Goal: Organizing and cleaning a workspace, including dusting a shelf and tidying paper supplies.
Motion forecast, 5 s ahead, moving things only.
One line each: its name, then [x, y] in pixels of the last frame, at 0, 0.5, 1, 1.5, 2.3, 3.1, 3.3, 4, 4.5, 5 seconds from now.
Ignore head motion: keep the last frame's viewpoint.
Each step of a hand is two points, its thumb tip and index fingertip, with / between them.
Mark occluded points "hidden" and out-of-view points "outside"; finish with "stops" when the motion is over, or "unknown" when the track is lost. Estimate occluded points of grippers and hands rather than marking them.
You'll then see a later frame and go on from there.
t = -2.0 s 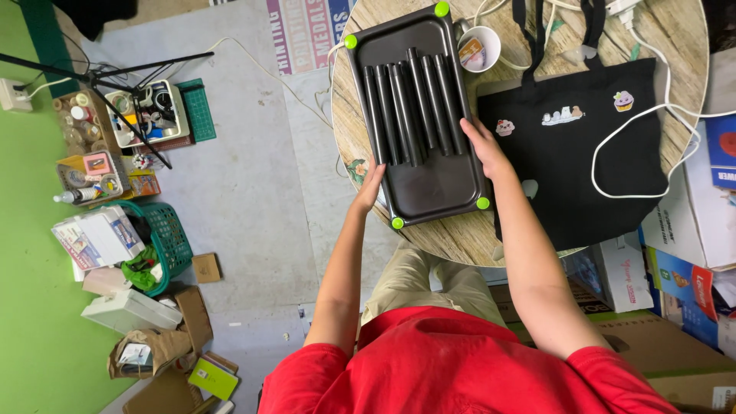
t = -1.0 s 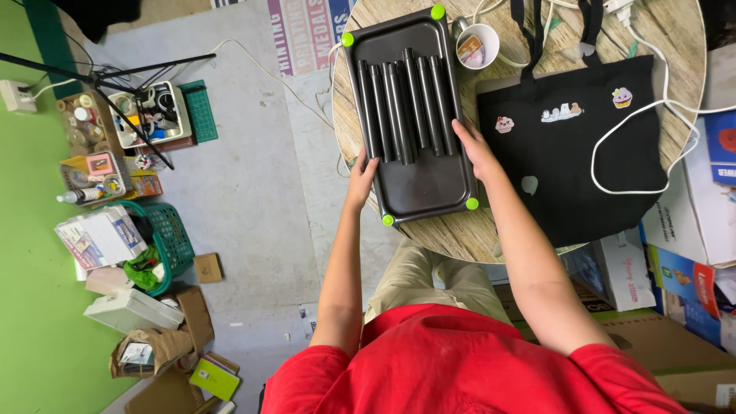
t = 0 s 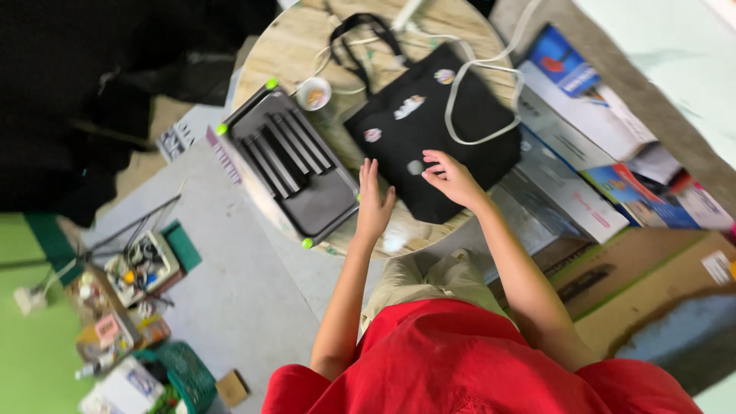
left hand: [392, 189]/[372, 160] [566, 185]/[576, 163] outside outside outside outside outside outside outside outside
right hand: [424, 175]/[425, 153] [605, 176]/[621, 152] outside outside outside outside outside outside outside outside

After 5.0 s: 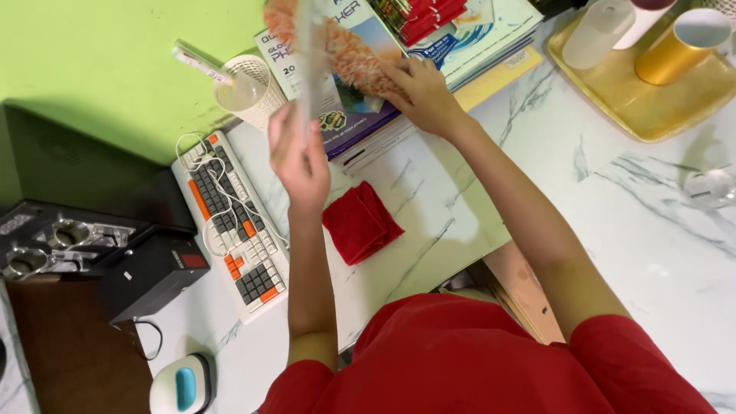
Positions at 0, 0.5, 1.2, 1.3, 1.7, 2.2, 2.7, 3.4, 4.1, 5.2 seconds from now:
orange fluffy duster: [343, 52] [349, 55] [349, 55] [349, 55] [349, 55] [363, 61] [350, 84] [396, 29] [413, 16] [314, 137]
blue matte photo paper pack: [307, 69] [579, 122] [581, 186] [575, 180] [599, 166] [574, 151] stops
photo sticker pack with lighthouse picture: [339, 80] [339, 80] [339, 80] [339, 80] [339, 80] [339, 80] [339, 80] [339, 80] [348, 59] [329, 90]
left hand: [306, 121]/[304, 104] [539, 203]/[582, 198] [523, 273]/[560, 249] [527, 273]/[565, 250] [554, 237]/[574, 224] [402, 145]/[401, 128] [371, 140]/[308, 118] [375, 138]/[361, 111] [362, 131]/[358, 111] [293, 155]/[299, 148]
right hand: [390, 97]/[385, 67] [677, 149]/[644, 115] [610, 210]/[626, 183] [614, 195]/[629, 169] [560, 159]/[574, 126] [416, 110]/[402, 80] [427, 109]/[416, 85] [438, 72]/[441, 65] [444, 53]/[446, 27] [393, 139]/[372, 130]

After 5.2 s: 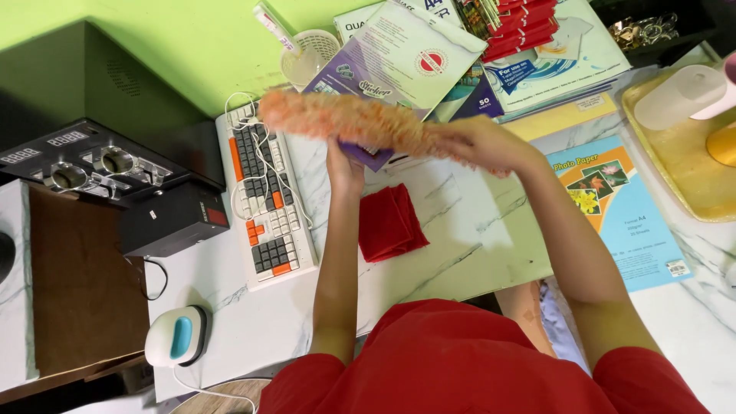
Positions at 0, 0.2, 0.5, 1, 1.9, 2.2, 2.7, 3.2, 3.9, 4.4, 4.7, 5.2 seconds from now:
orange fluffy duster: [362, 123] [464, 41] [411, 73] [451, 43] [465, 49] [465, 49] [465, 49] [465, 49] [449, 53] [495, 41] [401, 133] [436, 113]
photo sticker pack with lighthouse picture: [389, 80] [378, 87] [376, 93] [355, 74] [676, 158] [708, 239] [622, 234] [630, 223] [632, 212] stops
left hand: [334, 133]/[342, 129] [348, 131]/[348, 121] [342, 131]/[340, 119] [346, 116]/[336, 106] [620, 247]/[669, 232] [594, 313]/[665, 303] [573, 276]/[613, 283] [574, 277]/[605, 269] [416, 143]/[387, 107] [421, 147]/[384, 113] [416, 149]/[357, 115] [440, 140]/[402, 80]
right hand: [439, 148]/[421, 133] [489, 92]/[487, 74] [488, 101]/[482, 85] [477, 85]/[477, 66] [715, 220]/[700, 199] outside [663, 288]/[689, 297] [647, 262]/[708, 258] [468, 109]/[474, 71] [508, 87]/[511, 65] [472, 178]/[454, 157] [502, 172]/[490, 143]

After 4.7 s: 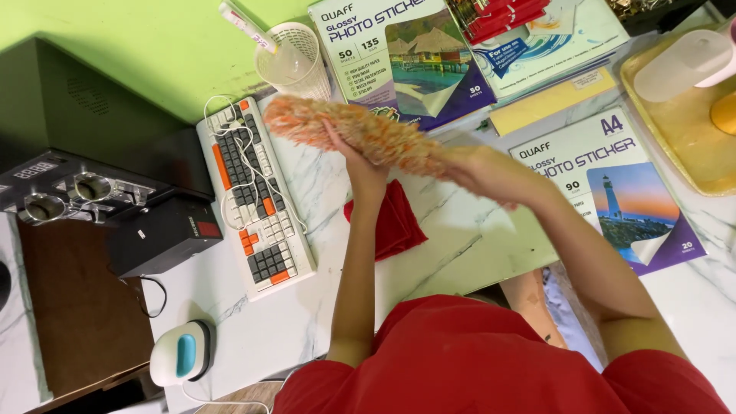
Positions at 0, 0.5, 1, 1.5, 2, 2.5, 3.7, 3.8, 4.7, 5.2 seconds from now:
orange fluffy duster: [370, 138] [403, 114] [502, 57] [533, 59] [519, 56] [479, 51] [367, 95] [358, 139] [422, 38] [448, 34]
photo sticker pack with beach huts picture: [403, 60] [403, 60] [403, 60] [410, 69] [392, 40] [380, 78] [382, 81] [381, 76] [345, 66] [447, 78]
left hand: [391, 151]/[327, 122] [414, 140]/[366, 84] [428, 137]/[410, 94] [431, 142]/[413, 106] [381, 88]/[368, 68] [315, 125]/[333, 109] [301, 136]/[332, 110] [298, 131]/[324, 105] [364, 118]/[352, 101] [451, 157]/[423, 96]
right hand: [448, 177]/[428, 157] [478, 169]/[463, 140] [532, 121]/[537, 92] [551, 108]/[564, 80] [541, 116]/[554, 87] [504, 110]/[510, 87] [436, 156]/[429, 135] [433, 174]/[419, 152] [424, 104]/[432, 66] [438, 138]/[444, 115]

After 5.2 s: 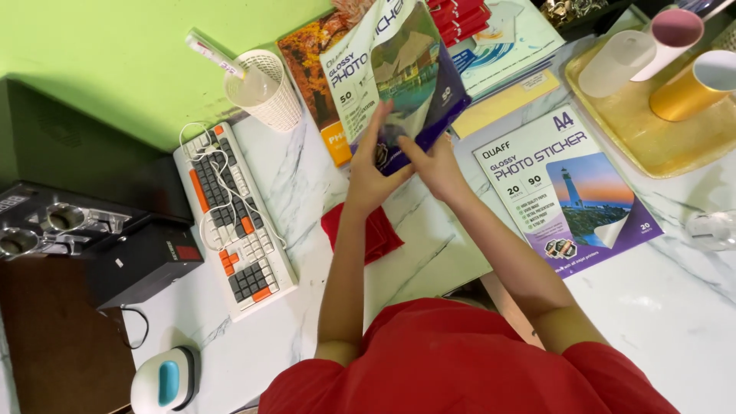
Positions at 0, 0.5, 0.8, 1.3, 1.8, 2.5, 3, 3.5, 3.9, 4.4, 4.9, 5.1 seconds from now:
orange fluffy duster: [351, 7] [351, 7] [351, 7] [351, 7] [351, 7] [351, 7] [351, 7] [351, 7] [351, 7] [413, 47] [398, 61] [365, 77]
photo sticker pack with beach huts picture: [393, 80] [441, 114] [530, 141] [607, 200] [600, 195] [603, 190] [588, 179] stops
left hand: [411, 156]/[377, 100] [368, 141]/[374, 126] [481, 164]/[475, 141] [565, 203]/[560, 188] [542, 196]/[544, 198] [535, 196]/[535, 155] [554, 189]/[545, 141] [559, 188]/[550, 141] [552, 164]/[552, 129] [376, 126]/[363, 103] [337, 141]/[315, 122] [326, 146]/[312, 121]
right hand: [400, 139]/[404, 117] [499, 170]/[487, 163] [593, 197]/[568, 184] [701, 256]/[687, 235] [677, 231]/[673, 243] [557, 207]/[582, 184] [549, 139]/[565, 111] [567, 121]/[590, 99] [558, 134]/[570, 117] [416, 105]/[420, 62] [444, 122]/[434, 110] [425, 147]/[411, 110]

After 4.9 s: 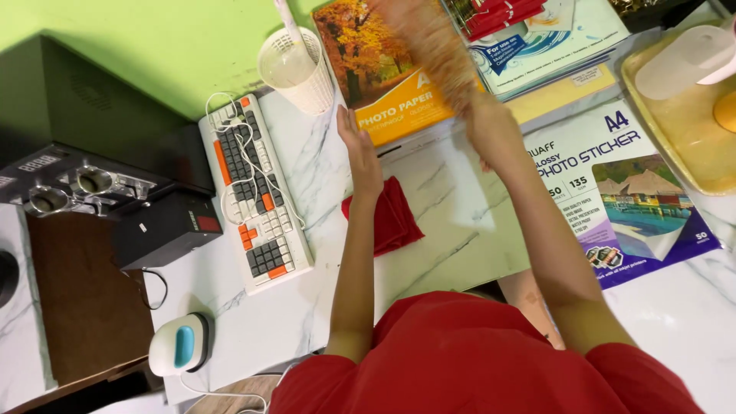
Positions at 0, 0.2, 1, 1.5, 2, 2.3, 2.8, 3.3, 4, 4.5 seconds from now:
orange fluffy duster: [437, 52] [400, 66] [486, 57] [513, 60] [524, 62] [478, 65] [361, 131] [393, 70] [461, 30] [450, 30]
orange photo paper pack with autumn trees: [391, 67] [391, 67] [391, 67] [401, 65] [397, 49] [373, 36] [366, 78] [366, 88] [361, 82] [353, 68]
left hand: [362, 131]/[340, 109] [349, 135]/[337, 107] [420, 129]/[411, 91] [434, 136]/[418, 105] [420, 93]/[413, 75] [363, 61]/[365, 57] [300, 136]/[319, 121] [322, 127]/[327, 115] [334, 120]/[317, 109] [365, 127]/[349, 108]
right hand: [476, 120]/[466, 107] [452, 145]/[442, 105] [513, 122]/[519, 90] [529, 106]/[539, 72] [535, 112]/[546, 83] [493, 137]/[501, 108] [446, 180]/[424, 152] [453, 133]/[446, 128] [490, 72]/[493, 50] [430, 116]/[447, 60]

